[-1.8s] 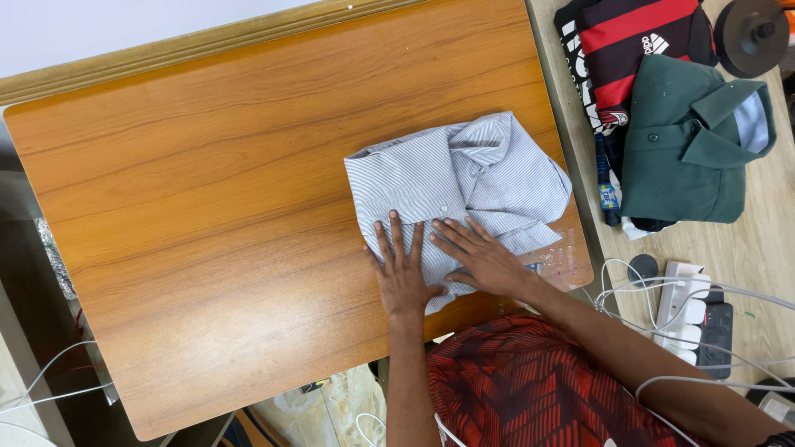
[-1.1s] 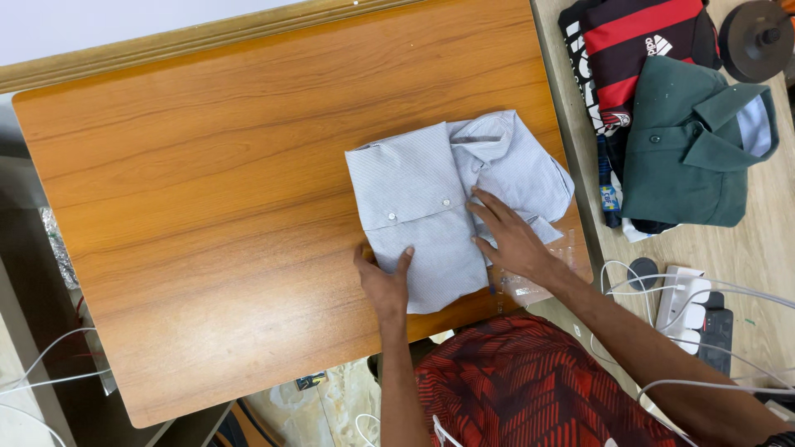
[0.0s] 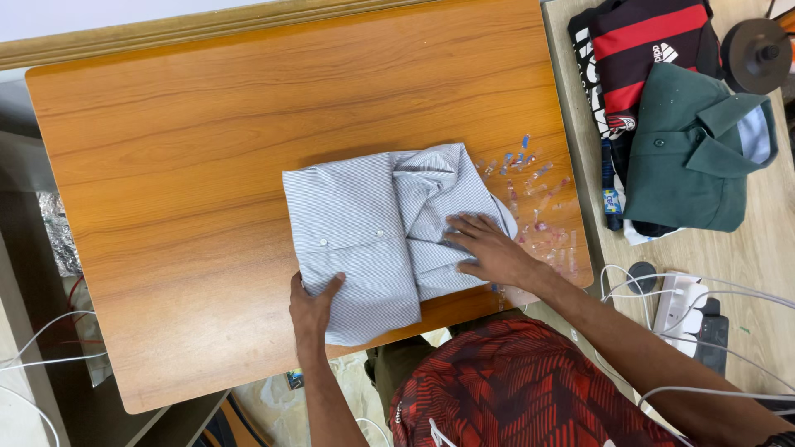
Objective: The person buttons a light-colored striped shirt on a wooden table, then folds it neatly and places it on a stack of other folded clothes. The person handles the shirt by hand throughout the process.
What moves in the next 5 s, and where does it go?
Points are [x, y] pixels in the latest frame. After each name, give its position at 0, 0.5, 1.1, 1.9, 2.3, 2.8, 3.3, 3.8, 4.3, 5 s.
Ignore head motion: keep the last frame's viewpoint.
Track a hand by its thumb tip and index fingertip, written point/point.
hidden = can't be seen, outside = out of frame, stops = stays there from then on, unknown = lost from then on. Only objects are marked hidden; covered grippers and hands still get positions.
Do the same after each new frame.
light striped button-up shirt: [391, 236] [427, 218] [464, 212] [459, 210] [454, 215] [454, 219] [440, 215] [424, 219] [431, 231] [432, 235]
left hand: [342, 275]/[309, 271] [415, 255]/[371, 215] [467, 266]/[440, 213] [470, 273]/[444, 201] [459, 248]/[396, 208] [460, 253]/[422, 249] [449, 238]/[411, 214] [449, 266]/[444, 256] [399, 291]/[372, 288] [396, 286]/[374, 281]
right hand: [457, 269]/[445, 235] [449, 236]/[438, 203] [487, 215]/[515, 180] [476, 271]/[471, 189] [482, 293]/[475, 201] [484, 285]/[478, 198] [473, 261]/[473, 199] [475, 224]/[457, 229] [476, 240]/[476, 235] [497, 212]/[510, 205]

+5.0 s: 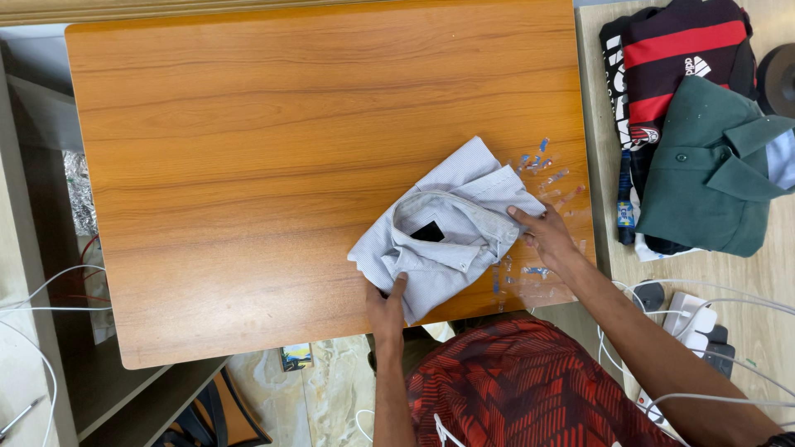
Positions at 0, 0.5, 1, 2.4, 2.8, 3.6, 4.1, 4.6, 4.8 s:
light striped button-up shirt: [443, 227] [427, 225] [426, 230] [511, 166] [647, 107] [761, 21] [750, 28] stops
left hand: [403, 274]/[381, 268] [370, 257]/[348, 264] [370, 265]/[349, 258] [434, 185]/[421, 159] [549, 103]/[551, 71] [611, 110]/[614, 70] [546, 161]/[541, 134] [519, 152]/[508, 178] [506, 152]/[500, 191]
right hand: [512, 210]/[525, 205] [502, 231]/[513, 214] [493, 251]/[495, 231] [560, 212]/[571, 185] [661, 187]/[677, 165] [736, 108]/[730, 108] [637, 137]/[626, 140] [574, 139]/[551, 170] [560, 140]/[544, 178]

